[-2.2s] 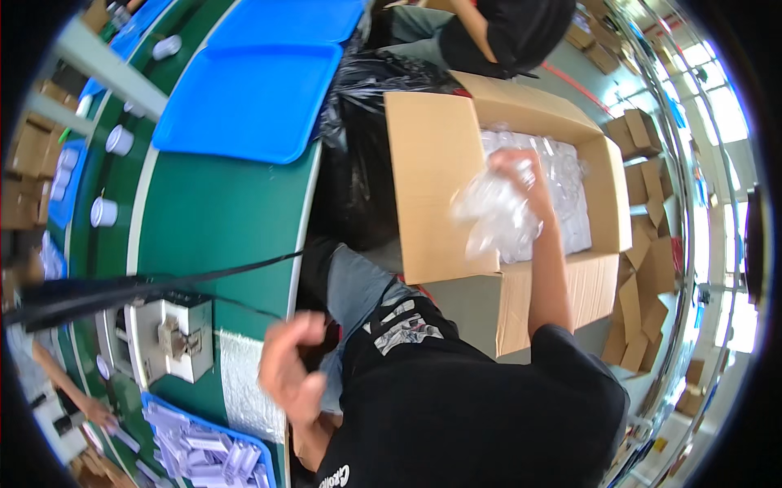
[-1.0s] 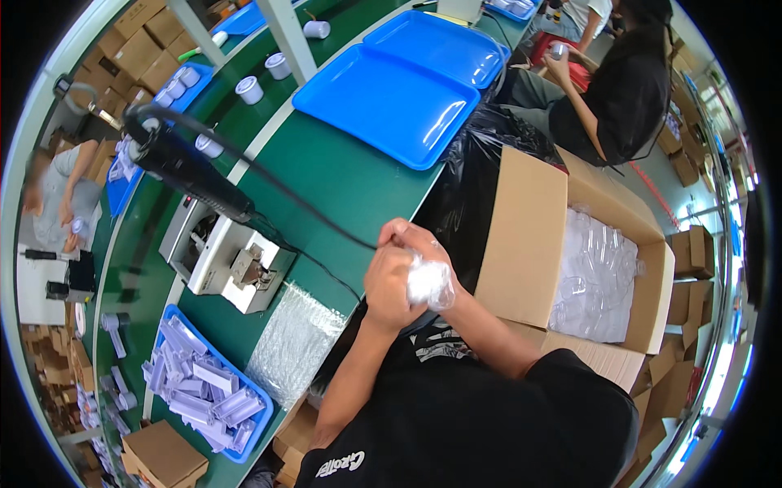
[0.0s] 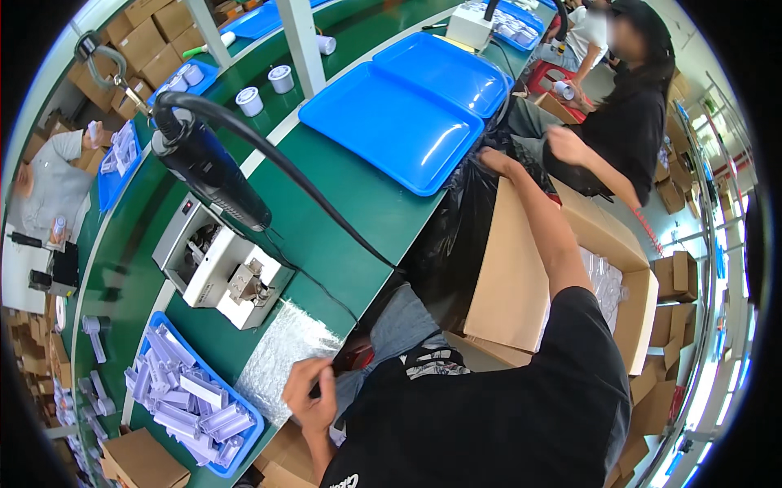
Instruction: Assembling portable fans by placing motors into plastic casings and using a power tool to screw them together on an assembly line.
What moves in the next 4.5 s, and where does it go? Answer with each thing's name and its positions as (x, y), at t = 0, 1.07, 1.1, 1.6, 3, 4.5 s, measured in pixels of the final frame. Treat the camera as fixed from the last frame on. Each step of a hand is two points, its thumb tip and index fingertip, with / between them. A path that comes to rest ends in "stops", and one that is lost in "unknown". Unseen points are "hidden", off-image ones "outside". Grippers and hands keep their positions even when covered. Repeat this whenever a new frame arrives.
lavender fan handle casing: (203, 390) (203, 390) (203, 390) (203, 387) (263, 377) (315, 342)
left hand: (326, 367)/(327, 360) (301, 399)/(295, 403) (302, 401)/(298, 408) (314, 425)/(309, 439) (323, 398)/(316, 401) (281, 430)/(273, 434)
right hand: (486, 157)/(488, 161) (495, 200)/(492, 199) (460, 244)/(459, 243) (217, 393)/(203, 367) (282, 378)/(250, 373) (337, 345)/(313, 326)

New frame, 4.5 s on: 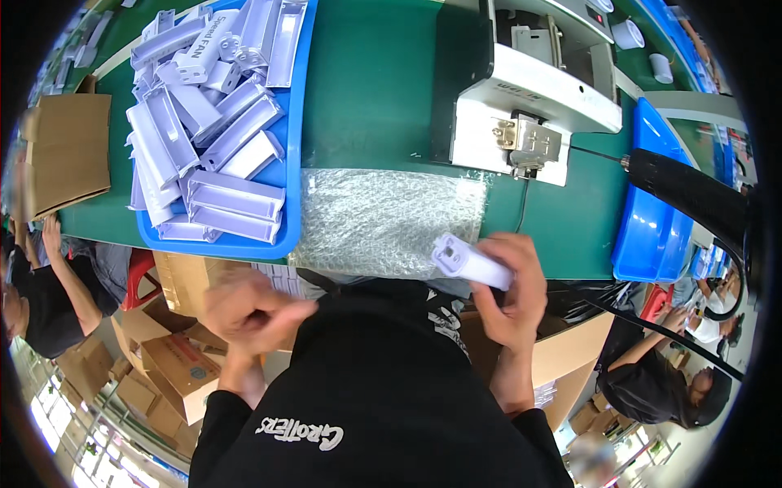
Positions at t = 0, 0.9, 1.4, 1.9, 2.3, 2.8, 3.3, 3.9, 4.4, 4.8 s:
lavender fan handle casing: (473, 264) (554, 260) (553, 252) (529, 279) (532, 261) (518, 282) (488, 289) (510, 262) (497, 313) (510, 302)
round lavender fan motor head with wire: hidden outside (452, 297) (408, 249) (408, 240) (405, 245) (403, 245) (411, 243) stops
left hand: (308, 293)/(292, 288) outside (384, 303)/(384, 154) (402, 270)/(398, 196) (394, 252)/(420, 212) (408, 273)/(417, 216) (416, 271)/(416, 220) (426, 278)/(431, 242) (424, 268)/(432, 256) (429, 270)/(439, 261)
right hand: (470, 281)/(487, 247) (559, 265)/(550, 225) (572, 249)/(533, 217) (512, 290)/(535, 259) (515, 266)/(541, 239) (507, 289)/(542, 254) (476, 300)/(511, 260) (521, 280)/(527, 231) (475, 319)/(545, 278) (493, 311)/(559, 254)

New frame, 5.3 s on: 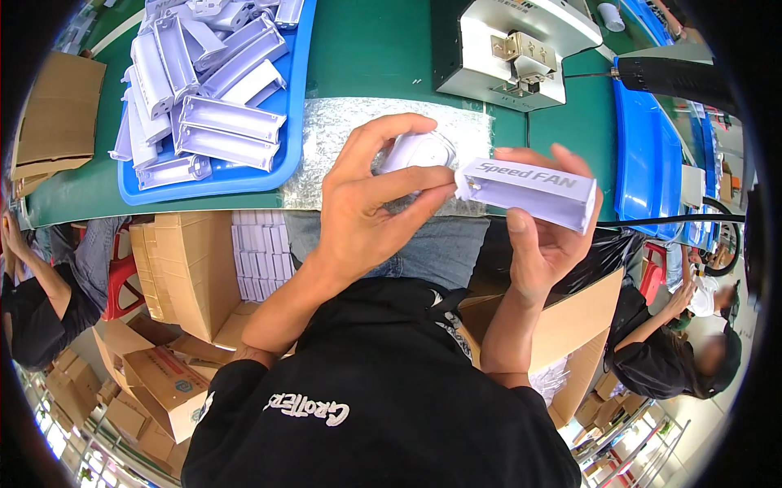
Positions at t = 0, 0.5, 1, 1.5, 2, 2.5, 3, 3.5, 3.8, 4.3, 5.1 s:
lavender fan handle casing: (528, 193) (491, 192) (486, 191) (493, 181) (491, 184) (495, 181) (480, 133) (451, 105) (454, 92) (457, 99) (471, 90)
round lavender fan motor head with wire: (420, 160) (413, 170) (411, 173) (415, 183) (420, 197) (422, 192) (427, 165) (440, 148) (442, 141) (444, 145) (448, 139)
black electric screwdriver: (676, 78) (676, 78) (676, 78) (676, 78) (676, 78) (676, 78) (676, 78) (693, 127) (727, 170) (668, 59) (697, 105)
left hand: (437, 195)/(446, 173) (423, 210)/(440, 135) (426, 206)/(446, 135) (445, 207)/(459, 149) (444, 207)/(447, 153) (444, 203)/(452, 154) (453, 190)/(445, 128) (459, 179)/(444, 116) (458, 170)/(444, 110) (463, 174)/(447, 112) (472, 168)/(451, 104)
right hand: (497, 208)/(558, 147) (469, 204)/(505, 149) (466, 208)/(489, 152) (459, 204)/(486, 146) (469, 177)/(491, 152) (493, 171)/(496, 152) (639, 182)/(605, 150) (731, 159)/(704, 83) unknown

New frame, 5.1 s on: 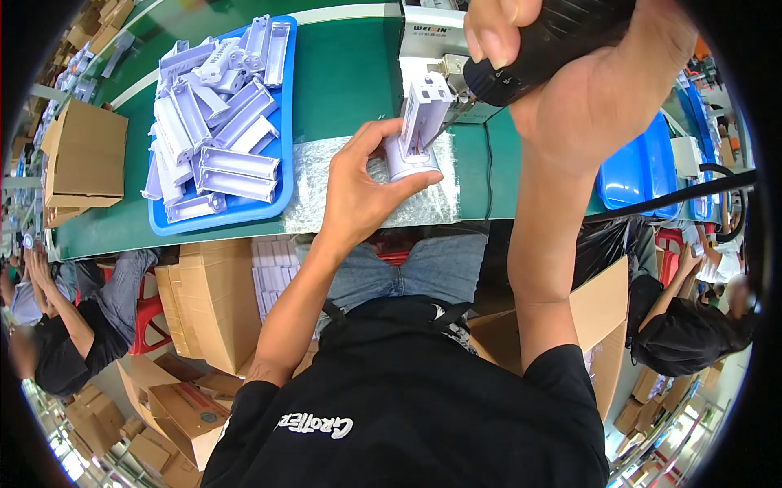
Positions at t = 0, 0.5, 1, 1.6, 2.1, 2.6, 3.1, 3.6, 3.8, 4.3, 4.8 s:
lavender fan handle casing: (424, 115) (440, 132) (423, 113) (422, 114) (426, 114) (435, 127) (431, 131) (409, 128) (413, 129) (417, 123) (424, 124)
black electric screwdriver: (556, 43) (570, 48) (629, 41) (548, 23) hidden hidden hidden (548, 14) (529, 16) (612, 51) (545, 67)

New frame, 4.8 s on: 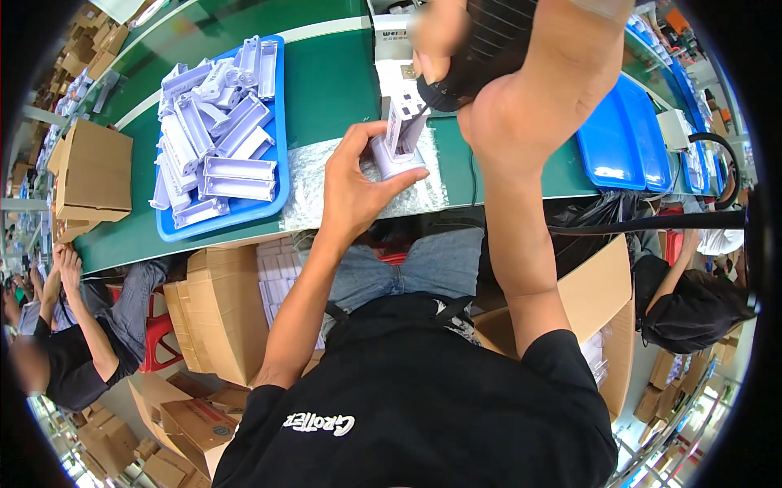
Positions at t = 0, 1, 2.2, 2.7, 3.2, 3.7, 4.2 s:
lavender fan handle casing: (406, 122) (431, 119) (216, 22) (209, 15) (209, 15) (185, 2) (309, 25)
round lavender fan motor head with wire: (398, 160) (406, 160) (196, 44) (186, 38) (186, 38) (179, 36) (266, 98)
black electric screwdriver: (486, 46) (651, 77) outside stops
left hand: (423, 174)/(394, 134) (423, 178)/(403, 127) (201, 55)/(190, 32) (167, 46)/(163, 49) outside (171, 31)/(180, 28) (256, 52)/(288, 73)
right hand: outside (729, 135)/(608, 28) (535, 152)/(525, 148) (526, 141)/(517, 147) (520, 142)/(514, 145) (530, 147)/(531, 135) (331, 45)/(316, 21)

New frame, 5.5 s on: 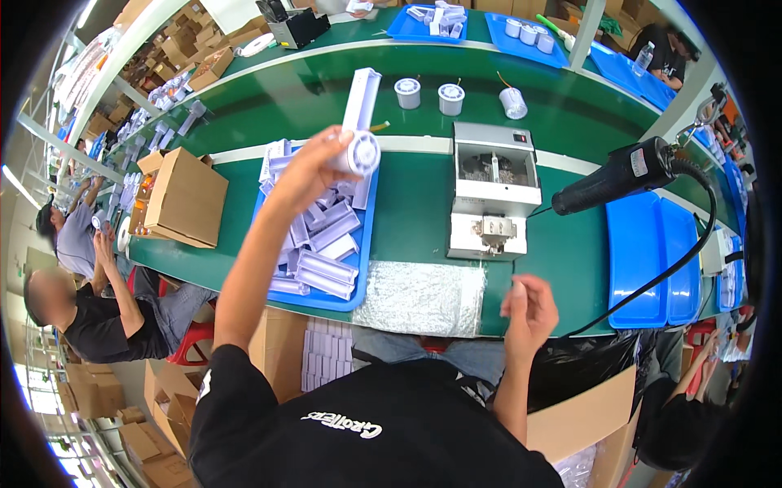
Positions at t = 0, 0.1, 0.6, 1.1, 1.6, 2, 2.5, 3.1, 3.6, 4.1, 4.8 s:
lavender fan handle casing: (362, 100) (355, 80) (341, 84) (345, 90) (329, 92) (329, 92) (329, 92) hidden hidden hidden hidden
round lavender fan motor head with wire: (357, 154) (347, 120) (328, 106) (325, 108) (308, 109) (308, 109) (308, 109) hidden hidden hidden hidden
round lavender fan motor head with wire: (451, 99) (451, 99) (451, 99) (451, 99) (451, 99) (452, 109) (421, 288) (395, 339) (384, 351) (403, 351) (401, 352)
lavender fan handle casing: (329, 266) (329, 266) (329, 266) (329, 266) (329, 266) (329, 266) (329, 266) (329, 266) (346, 236) (370, 219) (401, 157)
left hand: (348, 132)/(363, 133) (340, 100)/(350, 107) (329, 89)/(336, 99) (327, 97)/(327, 107) (401, 87)/(387, 88) (446, 111)/(437, 92) (418, 277)/(434, 249) (397, 360)/(408, 351) (383, 368)/(387, 340) (403, 372)/(410, 344) (405, 373)/(412, 345)
right hand: (516, 286)/(514, 280) (521, 295)/(520, 291) (514, 299)/(514, 297) (515, 299)/(515, 298) (515, 299)/(515, 297) (511, 292)/(512, 290) (460, 311)/(486, 282) (426, 303)/(422, 307) (352, 238)/(349, 223) (409, 248)/(408, 244) (401, 181)/(415, 168)

